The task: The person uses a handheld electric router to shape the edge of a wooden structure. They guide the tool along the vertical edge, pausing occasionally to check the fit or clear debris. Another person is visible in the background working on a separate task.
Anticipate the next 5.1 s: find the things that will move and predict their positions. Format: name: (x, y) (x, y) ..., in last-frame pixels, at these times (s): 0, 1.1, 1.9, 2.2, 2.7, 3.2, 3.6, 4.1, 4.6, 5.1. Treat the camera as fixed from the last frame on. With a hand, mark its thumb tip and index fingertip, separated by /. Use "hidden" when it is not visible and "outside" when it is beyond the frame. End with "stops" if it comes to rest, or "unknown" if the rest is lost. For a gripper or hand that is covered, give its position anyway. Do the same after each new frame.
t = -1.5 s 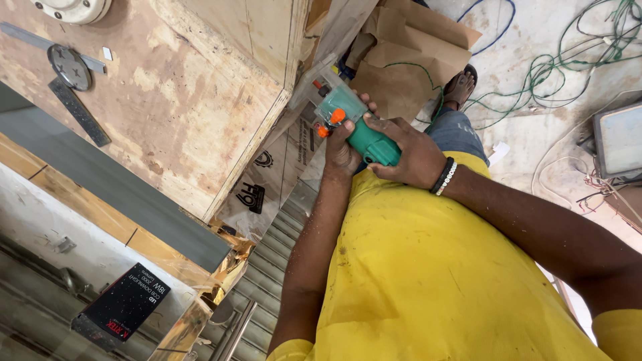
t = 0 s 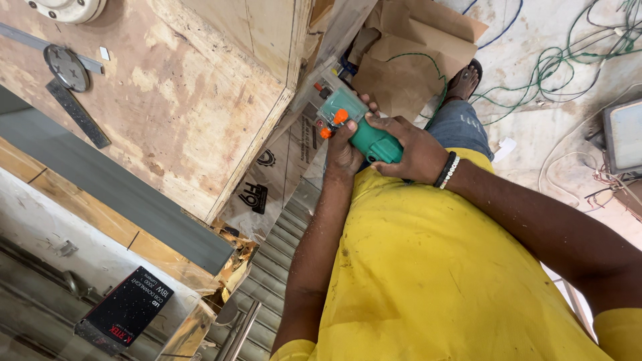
green handheld electric router with orange knobs: (354, 122) (433, 122) (519, 95) (516, 93) (496, 98) (431, 98) (363, 122) (334, 120) (330, 117) (325, 117)
left hand: (355, 125)/(354, 96) (336, 102)/(353, 84) (302, 74)/(304, 60) (305, 64)/(307, 53) (307, 63)/(309, 52) (290, 94)/(300, 77) (319, 123)/(333, 105) (335, 119)/(335, 103) (331, 116)/(330, 101) (326, 117)/(326, 101)
right hand: (376, 170)/(370, 117) (429, 145)/(420, 124) (496, 120)/(493, 96) (493, 120)/(491, 93) (475, 125)/(475, 97) (419, 125)/(417, 98) (360, 145)/(353, 112) (337, 138)/(325, 112) (329, 143)/(320, 108) (324, 142)/(325, 104)

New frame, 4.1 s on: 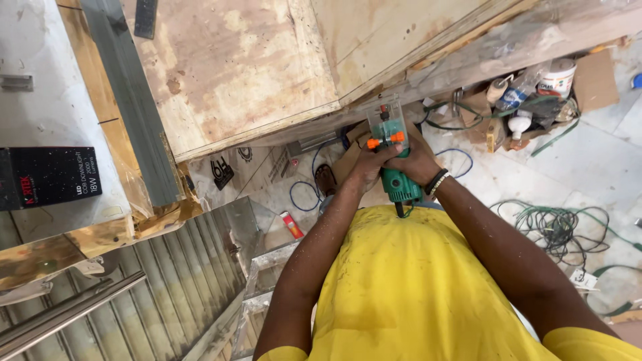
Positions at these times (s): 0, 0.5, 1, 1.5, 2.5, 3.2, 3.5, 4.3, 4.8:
green handheld electric router with orange knobs: (392, 149) (391, 145) (390, 142) (397, 139) (421, 133) (431, 132) (433, 132) (419, 138) (398, 137)
left hand: (398, 147)/(399, 138) (394, 144)/(396, 134) (393, 142)/(396, 132) (400, 138)/(402, 127) (421, 132)/(425, 122) (432, 131)/(436, 121) (435, 130)/(441, 123) (415, 131)/(420, 121) (394, 136)/(398, 127)
right hand: (387, 163)/(385, 141) (382, 162)/(387, 134) (381, 158)/(393, 133) (389, 155)/(397, 130) (409, 152)/(420, 126) (418, 151)/(427, 120) (420, 151)/(423, 126) (413, 147)/(422, 119) (391, 151)/(407, 134)

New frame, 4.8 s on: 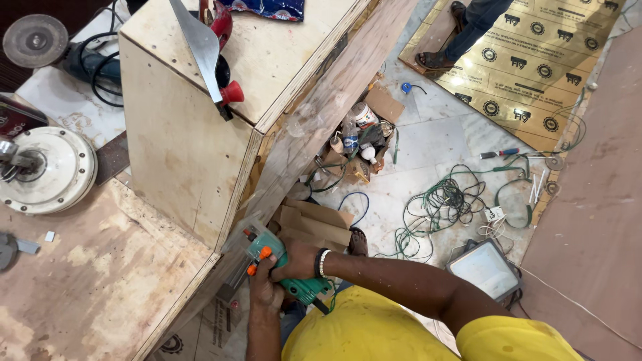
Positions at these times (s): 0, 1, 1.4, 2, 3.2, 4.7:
green handheld electric router with orange knobs: (275, 258) (286, 241) (291, 238) (279, 264) (330, 232) (332, 233)
left hand: (271, 258)/(271, 246) (285, 240)/(284, 226) (288, 234)/(286, 221) (278, 264)/(273, 250) (223, 207)/(228, 200) (224, 225)/(231, 219)
right hand: (272, 279)/(280, 249) (283, 266)/(281, 234) (288, 260)/(284, 226) (278, 286)/(283, 251) (322, 247)/(326, 223) (326, 246)/(326, 226)

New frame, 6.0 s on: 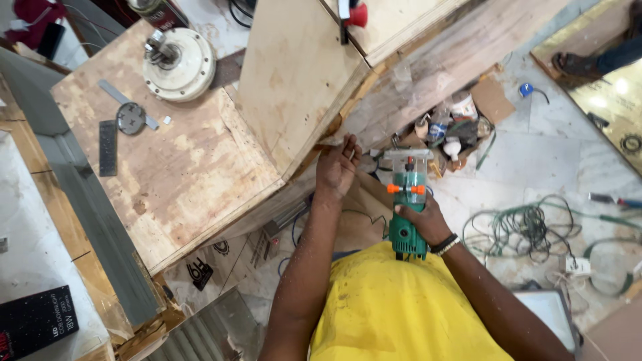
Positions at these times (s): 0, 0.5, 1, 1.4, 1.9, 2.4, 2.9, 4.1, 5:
green handheld electric router with orange knobs: (408, 201) (393, 193) (376, 192) (369, 195) (368, 194) (387, 189) (400, 187) (351, 191) (346, 189)
left hand: (342, 143)/(344, 136) (295, 173)/(306, 165) (277, 174)/(292, 177) (278, 174)/(287, 176) (275, 171)/(299, 171) (289, 152)/(318, 151) (303, 128)/(335, 122) (355, 191)/(354, 177) (348, 185)/(348, 177)
right hand: (398, 209)/(405, 194) (383, 204)/(388, 187) (367, 206)/(371, 186) (359, 207)/(364, 186) (360, 205)/(365, 187) (378, 198)/(382, 184) (389, 195)/(394, 179) (346, 208)/(348, 179) (342, 208)/(351, 175)

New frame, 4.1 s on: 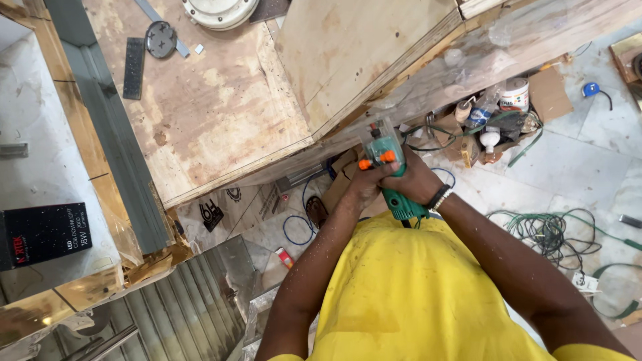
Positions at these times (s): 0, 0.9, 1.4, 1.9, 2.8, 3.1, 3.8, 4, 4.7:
green handheld electric router with orange knobs: (389, 165) (384, 162) (395, 159) (412, 155) (388, 155) (382, 157) (372, 166) (366, 172) (364, 171)
left hand: (394, 166)/(394, 151) (387, 158)/(388, 150) (397, 156)/(398, 148) (414, 148)/(414, 138) (391, 152)/(391, 141) (384, 155)/(384, 144) (375, 166)/(376, 155) (367, 172)/(365, 157) (366, 170)/(367, 159)
right hand: (381, 182)/(388, 152) (377, 181)/(392, 148) (387, 178)/(394, 145) (403, 171)/(413, 142) (378, 171)/(389, 140) (373, 172)/(385, 147) (362, 175)/(379, 124) (357, 183)/(372, 156) (354, 184)/(367, 158)

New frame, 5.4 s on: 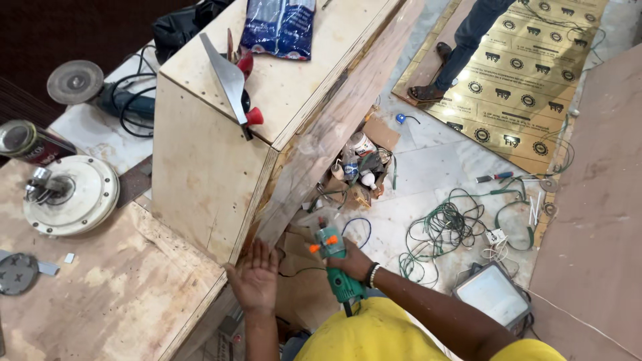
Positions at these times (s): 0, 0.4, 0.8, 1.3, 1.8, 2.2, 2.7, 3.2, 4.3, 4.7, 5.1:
green handheld electric router with orange knobs: (334, 256) (337, 252) (345, 256) (353, 253) (350, 251) (349, 253) (354, 249) (352, 246) (344, 249) stops
left hand: (231, 263)/(253, 247) (226, 246)/(246, 235) (228, 237)/(253, 224) (236, 215)/(262, 196) (229, 198)/(261, 182) (235, 192)/(267, 177) (232, 226)/(258, 216) (224, 266)/(247, 257) (221, 274)/(243, 267) stops
right hand: (326, 264)/(327, 245) (329, 262)/(335, 240) (337, 264)/(340, 243) (344, 263)/(346, 248) (342, 261)/(347, 242) (341, 264)/(347, 245) (347, 260)/(350, 243) (346, 258)/(348, 242) (337, 262)/(339, 245) stops

